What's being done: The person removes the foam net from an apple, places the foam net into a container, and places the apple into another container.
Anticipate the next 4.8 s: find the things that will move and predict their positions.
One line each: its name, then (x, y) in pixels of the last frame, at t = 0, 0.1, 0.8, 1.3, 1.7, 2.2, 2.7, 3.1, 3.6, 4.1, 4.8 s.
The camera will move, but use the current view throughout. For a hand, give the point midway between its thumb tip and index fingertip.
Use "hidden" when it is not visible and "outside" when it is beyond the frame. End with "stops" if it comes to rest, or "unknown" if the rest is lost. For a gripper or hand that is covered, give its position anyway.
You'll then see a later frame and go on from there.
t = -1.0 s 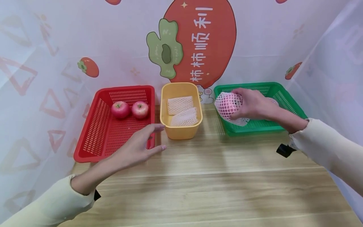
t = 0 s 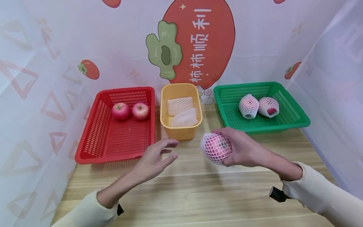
red apple: (218, 148) (216, 151) (204, 165) (198, 168) (191, 166) (181, 162) (161, 147) (138, 128) (126, 123) (125, 121) (123, 124)
white foam net: (216, 148) (214, 151) (202, 165) (196, 168) (193, 167) (190, 162) (199, 138) (195, 117) (183, 104) (179, 101) (182, 98)
left hand: (175, 151) (177, 152) (186, 162) (189, 167) (190, 167) (182, 162) (162, 145) (137, 125) (125, 117) (127, 117) (121, 118)
right hand: (215, 149) (213, 153) (201, 166) (194, 168) (190, 166) (195, 158) (204, 134) (200, 113) (187, 99) (181, 93) (188, 82)

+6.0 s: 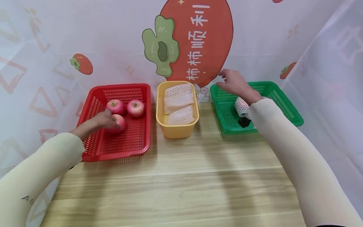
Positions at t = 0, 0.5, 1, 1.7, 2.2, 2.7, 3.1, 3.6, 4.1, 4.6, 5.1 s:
red apple: (242, 107) (242, 107) (242, 107) (244, 104) (243, 104) (243, 104) (242, 100) (245, 97) (243, 108) (236, 118) (218, 141)
white foam net: (242, 107) (242, 107) (242, 107) (244, 105) (242, 105) (242, 105) (242, 102) (246, 99) (244, 110) (237, 119) (217, 141)
left hand: (112, 119) (113, 114) (118, 111) (126, 115) (126, 116) (126, 117) (123, 116) (123, 114) (133, 117) (142, 124) (156, 137)
right hand: (215, 79) (238, 88) (246, 101) (243, 106) (243, 100) (239, 106) (239, 103) (242, 98) (240, 110) (232, 119) (213, 142)

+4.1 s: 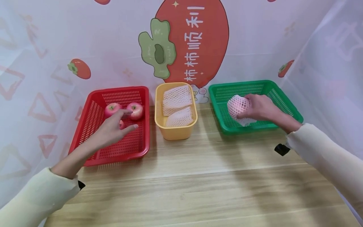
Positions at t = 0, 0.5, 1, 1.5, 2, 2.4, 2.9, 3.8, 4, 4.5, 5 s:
red apple: (239, 108) (231, 118) (214, 140) (199, 157) (192, 163) (190, 164) (184, 163) (173, 159) (169, 158) (157, 147) (134, 126)
white foam net: (239, 110) (231, 119) (213, 140) (198, 157) (191, 163) (189, 164) (185, 164) (182, 159) (184, 156) (188, 135) (183, 113)
left hand: (131, 119) (139, 127) (154, 139) (170, 153) (179, 158) (179, 163) (181, 164) (174, 159) (173, 158) (162, 146) (135, 121)
right hand: (238, 109) (229, 119) (211, 143) (197, 158) (191, 163) (187, 164) (182, 161) (188, 154) (190, 150) (193, 130) (188, 107)

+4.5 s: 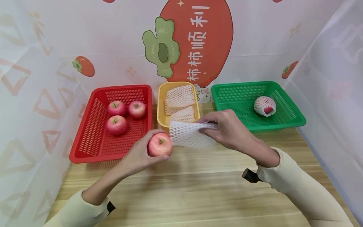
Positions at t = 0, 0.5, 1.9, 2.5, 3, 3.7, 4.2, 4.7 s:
red apple: (160, 146) (137, 124) (136, 124) (136, 129) stops
white foam net: (191, 134) (186, 112) (180, 109) (180, 108) (180, 108) (177, 111) (176, 111) (181, 110)
left hand: (164, 145) (138, 119) (134, 120) (134, 124) (135, 124) (139, 115) (142, 116) (143, 115)
right hand: (196, 130) (191, 107) (183, 95) (196, 90) (192, 97) (178, 110) (175, 109) (201, 90)

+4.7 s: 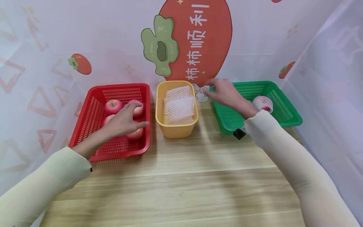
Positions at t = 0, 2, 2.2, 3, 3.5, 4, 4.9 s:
red apple: (263, 105) (260, 106) (259, 105) (257, 97) (249, 102) (230, 122) (204, 151)
white foam net: (262, 103) (259, 106) (258, 105) (256, 98) (249, 102) (229, 122) (202, 151)
left hand: (141, 115) (157, 134) (157, 135) (163, 139) (169, 144) (172, 146) (174, 151)
right hand: (200, 89) (261, 101) (260, 102) (255, 97) (247, 101) (226, 123) (200, 151)

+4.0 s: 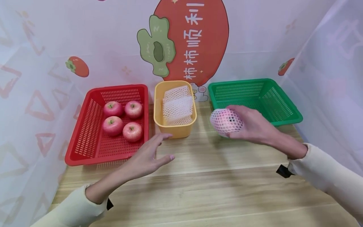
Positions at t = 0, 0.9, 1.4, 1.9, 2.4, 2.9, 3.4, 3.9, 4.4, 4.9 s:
red apple: (227, 122) (202, 151) (196, 158) (195, 159) (184, 157) (174, 154) (166, 152) (147, 141) (122, 131) (112, 133)
white foam net: (226, 122) (200, 151) (194, 158) (193, 159) (190, 158) (187, 152) (191, 139) (189, 114) (181, 96) (177, 91)
left hand: (170, 147) (173, 151) (179, 153) (184, 157) (183, 158) (176, 153) (170, 151) (150, 138) (122, 129) (111, 129)
right hand: (224, 122) (198, 152) (194, 159) (192, 158) (187, 155) (195, 143) (200, 131) (197, 108) (187, 92) (181, 88)

